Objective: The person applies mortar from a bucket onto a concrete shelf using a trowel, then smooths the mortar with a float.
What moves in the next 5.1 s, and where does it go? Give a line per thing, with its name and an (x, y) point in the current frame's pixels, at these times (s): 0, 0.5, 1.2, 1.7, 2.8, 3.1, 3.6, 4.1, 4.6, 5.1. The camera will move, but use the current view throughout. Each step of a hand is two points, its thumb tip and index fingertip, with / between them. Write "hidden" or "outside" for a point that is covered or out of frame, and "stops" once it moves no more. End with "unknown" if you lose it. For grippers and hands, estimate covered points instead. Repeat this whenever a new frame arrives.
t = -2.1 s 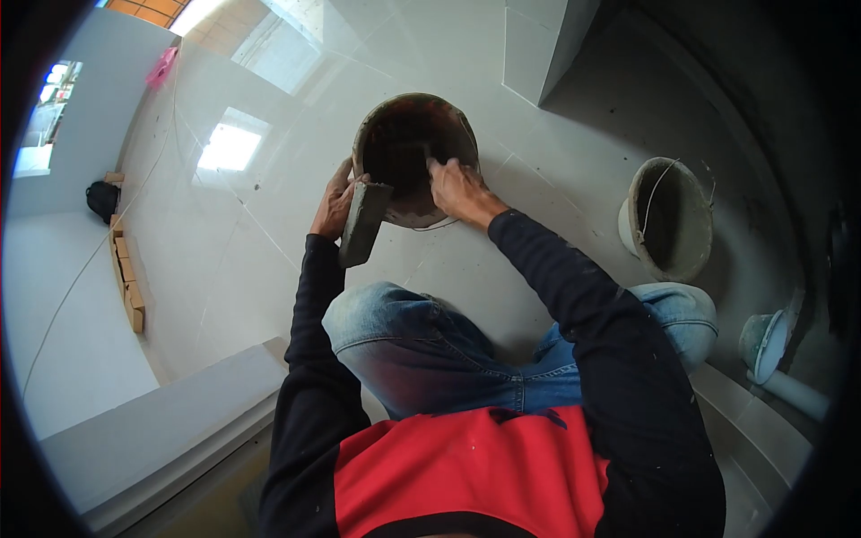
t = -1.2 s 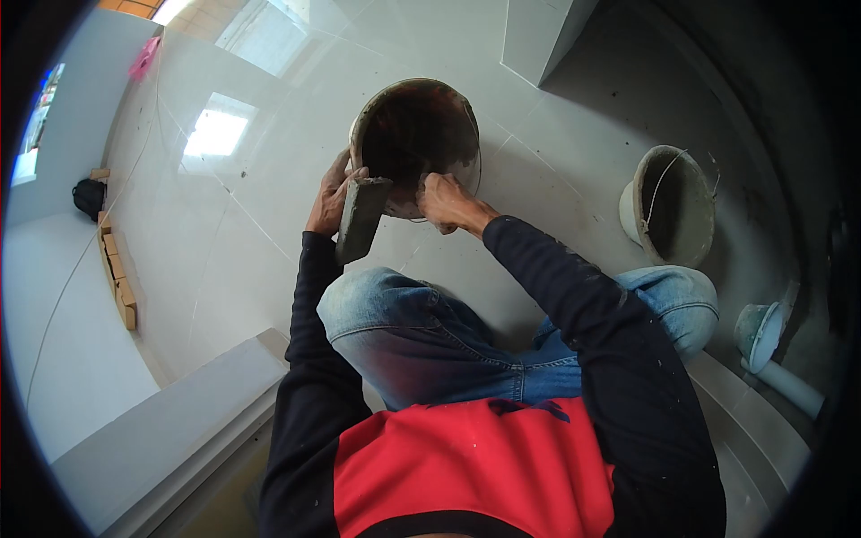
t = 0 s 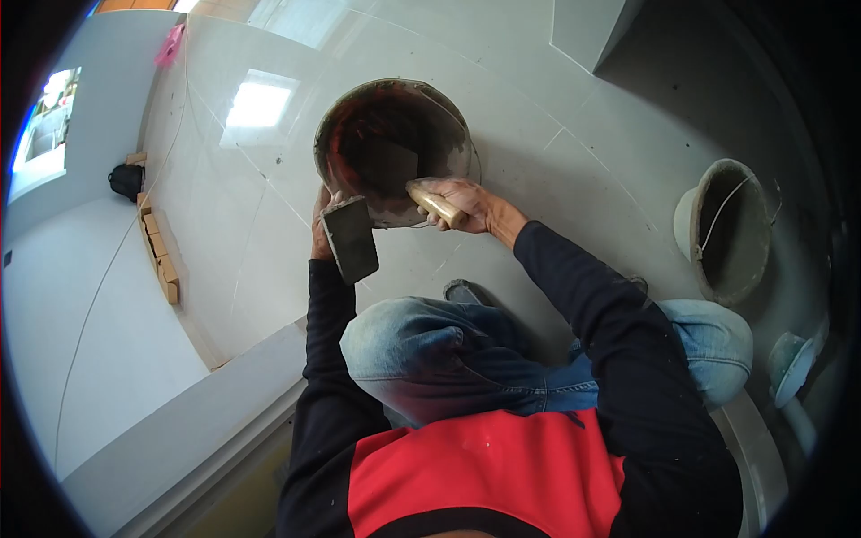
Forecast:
steel trowel with wooden handle: (397, 172) (325, 160) (266, 184) (172, 130) (118, 187) (167, 152) (182, 139) (216, 129) (281, 205) (156, 206)
rectangular plastering float: (351, 239) (320, 247) (237, 201) (211, 205) (209, 201) (170, 233) (203, 178) (244, 180) (182, 216) (252, 279)
mortar bucket with reddish interior: (394, 151) (327, 187) stops
left hand: (337, 188)/(344, 170) (299, 233)/(315, 224) (217, 188)/(220, 164) (201, 205)/(200, 183) (166, 190)/(177, 157) (113, 212)/(119, 195) (159, 150)/(167, 121) (212, 177)/(219, 155) (144, 211)/(149, 190) (169, 206)/(164, 181)
right hand: (423, 179)/(416, 193) (387, 174)/(369, 188) (362, 241)/(324, 208) (303, 211)/(285, 167) (86, 233)/(172, 142) (227, 117)/(142, 110) (252, 67)/(125, 74) (357, 128)/(257, 97) (342, 167)/(271, 157) (286, 128)/(179, 106)

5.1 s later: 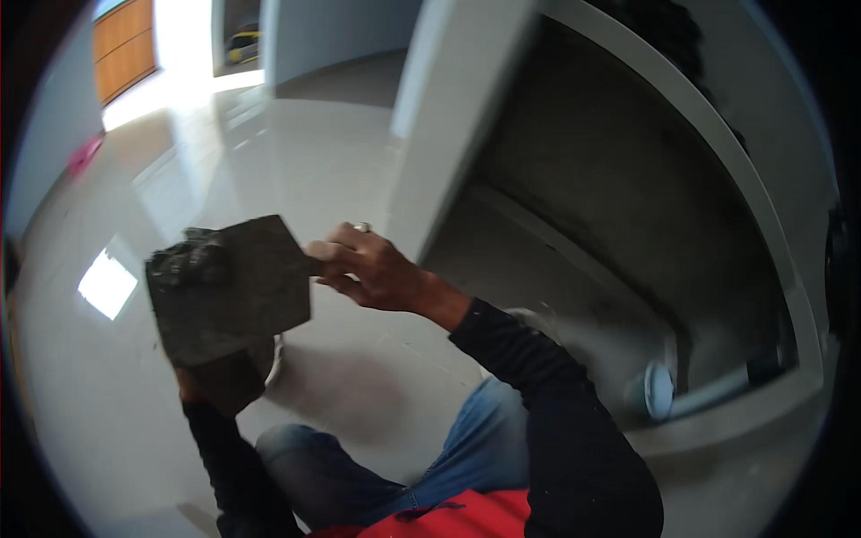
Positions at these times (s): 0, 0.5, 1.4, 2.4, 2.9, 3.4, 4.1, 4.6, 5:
steel trowel with wooden handle: (239, 286) (623, 255) (761, 265) (767, 287) (764, 253) (753, 245) (763, 249) (628, 291) (408, 343)
rectangular plastering float: (226, 381) (272, 319) (349, 333) (359, 336) (362, 335) (363, 333) (364, 337) (381, 332) (330, 344)
left hand: (175, 304)/(188, 284) (260, 310)/(280, 283) (336, 308)/(356, 319) (349, 307)/(365, 316) (349, 302)/(368, 312) (349, 299)/(370, 311) (347, 302)/(368, 312) (361, 304)/(392, 306) (310, 296)/(347, 285)
right hand: (327, 281)/(316, 255) (644, 305)/(657, 293) (753, 283)/(760, 281) (750, 308)/(759, 306) (753, 274)/(760, 275) (741, 267)/(751, 268) (750, 271)/(759, 273) (659, 320)/(633, 319) (494, 354)/(507, 378)

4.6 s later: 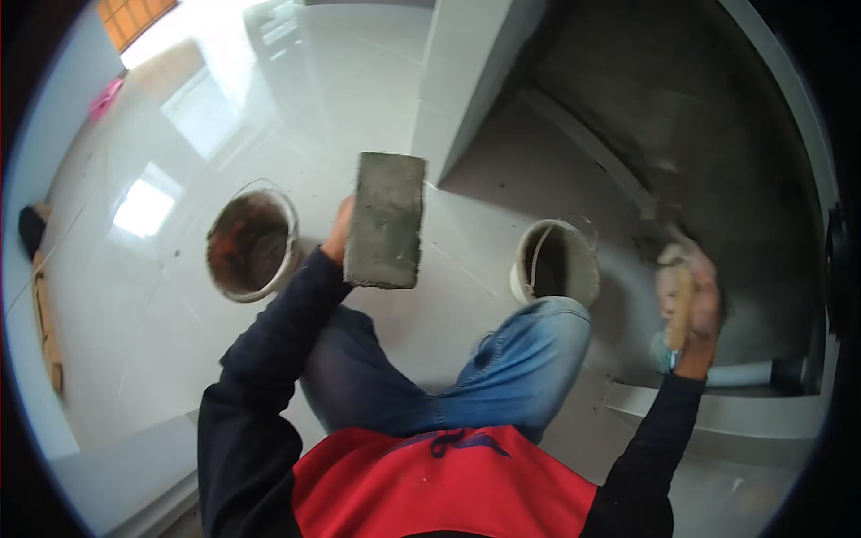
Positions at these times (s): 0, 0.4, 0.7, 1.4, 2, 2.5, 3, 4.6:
steel trowel with wooden handle: (669, 215) (395, 225) (453, 103) (427, 146) (415, 142) (469, 137) (759, 175) (824, 268)
rectangular plastering float: (386, 219) (323, 227) (300, 199) (221, 133) (258, 136) (323, 153) (401, 240) (418, 238)
left hand: (366, 189)/(400, 192) (304, 177)/(344, 166) (284, 174)/(315, 160) (172, 140)/(188, 116) (175, 85)/(191, 76) (300, 61)/(295, 53) (404, 167)/(403, 178) (424, 170)/(426, 177)
right hand: (700, 261)/(670, 251) (492, 248)/(509, 283) (497, 206)/(510, 210) (480, 217)/(494, 204) (477, 215)/(487, 201) (536, 209)/(545, 190) (753, 231)/(759, 236) (809, 279)/(812, 290)

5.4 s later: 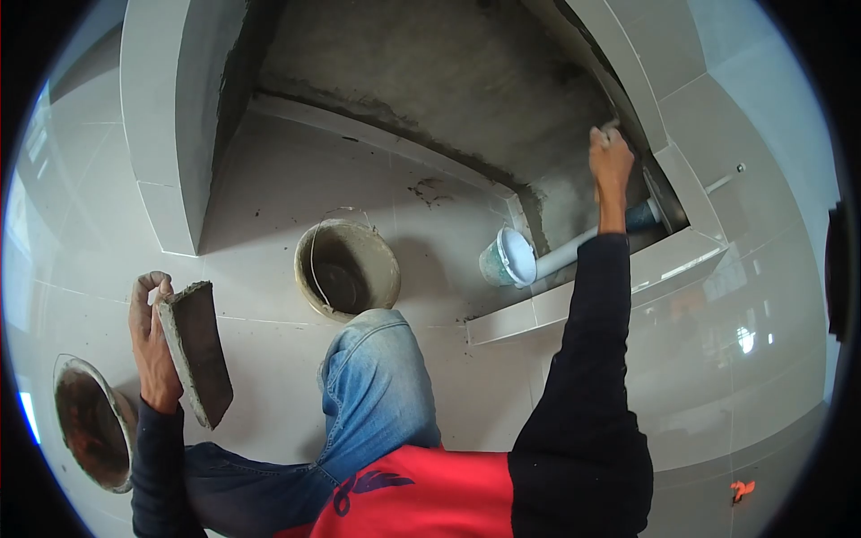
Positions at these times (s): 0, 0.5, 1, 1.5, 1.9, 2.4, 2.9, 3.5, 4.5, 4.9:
steel trowel with wooden handle: (611, 110) (502, 136) (86, 388) (95, 403) (123, 421) (125, 420) (134, 427) (115, 412) (127, 416) (138, 424)
rectangular plastering float: (196, 354) (58, 387) (152, 513) (150, 499) (170, 511) (165, 503) (166, 498) (166, 504) (158, 488) (158, 491)
mortar bucket with reddish interior: (95, 425) (95, 425) (95, 425) (101, 414) (117, 420) (118, 419) (117, 415) (112, 420) (99, 409) (101, 411)
right hand: (595, 128)/(604, 134) (501, 191)/(494, 184) (128, 370)/(118, 356) (136, 403)/(122, 386) (147, 428)/(143, 421) (157, 430)/(158, 425) (155, 435)/(154, 429) (136, 420)/(121, 406) (153, 419)/(147, 411) (176, 430)/(171, 422)

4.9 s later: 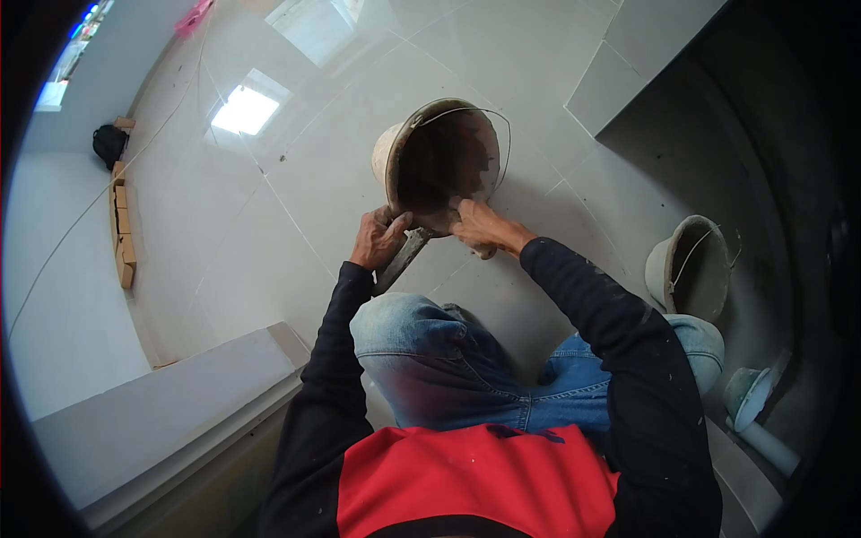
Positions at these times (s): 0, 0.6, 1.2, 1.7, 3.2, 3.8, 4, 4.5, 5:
steel trowel with wooden handle: (437, 202) (422, 192) (368, 171) (310, 154) (370, 24) (408, 58) (397, 56) (384, 26) (435, 43)
rectangular plastering float: (401, 261) (401, 268) (344, 267) (292, 175) (265, 134) (216, 127) (220, 118) (255, 130) (277, 106)
mortar bucket with reddish interior: (436, 167) (431, 166) (368, 157) stops
left hand: (407, 215)/(408, 219) (398, 223)/(403, 224) (310, 245)/(331, 235) (272, 155)/(280, 135) (222, 156)/(240, 124) (174, 148)/(177, 128) (168, 157)/(177, 124) (162, 147)/(196, 103) (206, 78)/(206, 62)
right hand: (471, 239)/(473, 229) (456, 199)/(450, 214) (445, 194)/(424, 207) (396, 215)/(380, 175) (512, 132)/(500, 65) (556, 151)/(546, 94) (545, 146)/(535, 87) (514, 129)/(507, 67) (570, 143)/(592, 88)

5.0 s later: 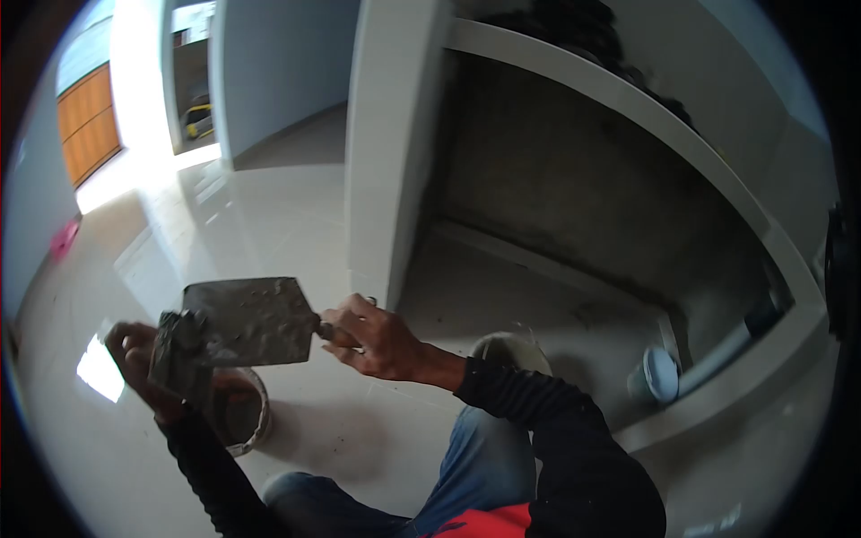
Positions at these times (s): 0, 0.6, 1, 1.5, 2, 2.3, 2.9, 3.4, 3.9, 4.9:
steel trowel with wooden handle: (256, 323) (543, 244) (692, 229) (706, 214) (720, 225) (736, 220) (724, 224) (738, 234) (727, 214) (682, 288)
rectangular plastering float: (180, 366) (309, 384) (335, 401) (320, 405) (319, 402) (330, 395) (336, 388) (336, 384) (337, 378) (328, 360)
left hand: (136, 338)/(132, 325) (275, 343)/(281, 336) (316, 371)/(332, 374) (301, 379)/(317, 381) (300, 378)/(315, 379) (316, 372)/(328, 375) (317, 361)/(338, 369) (317, 358)/(341, 367) (321, 354)/(343, 361) (299, 341)/(326, 342)
right hand: (333, 348)/(327, 317) (555, 316)/(569, 302) (682, 280)/(692, 277) (695, 251)/(704, 250) (710, 256)/(716, 258) (726, 246)/(731, 249) (719, 255)/(726, 258) (727, 271)/(734, 277) (730, 245)/(735, 249) (673, 346)/(670, 343)

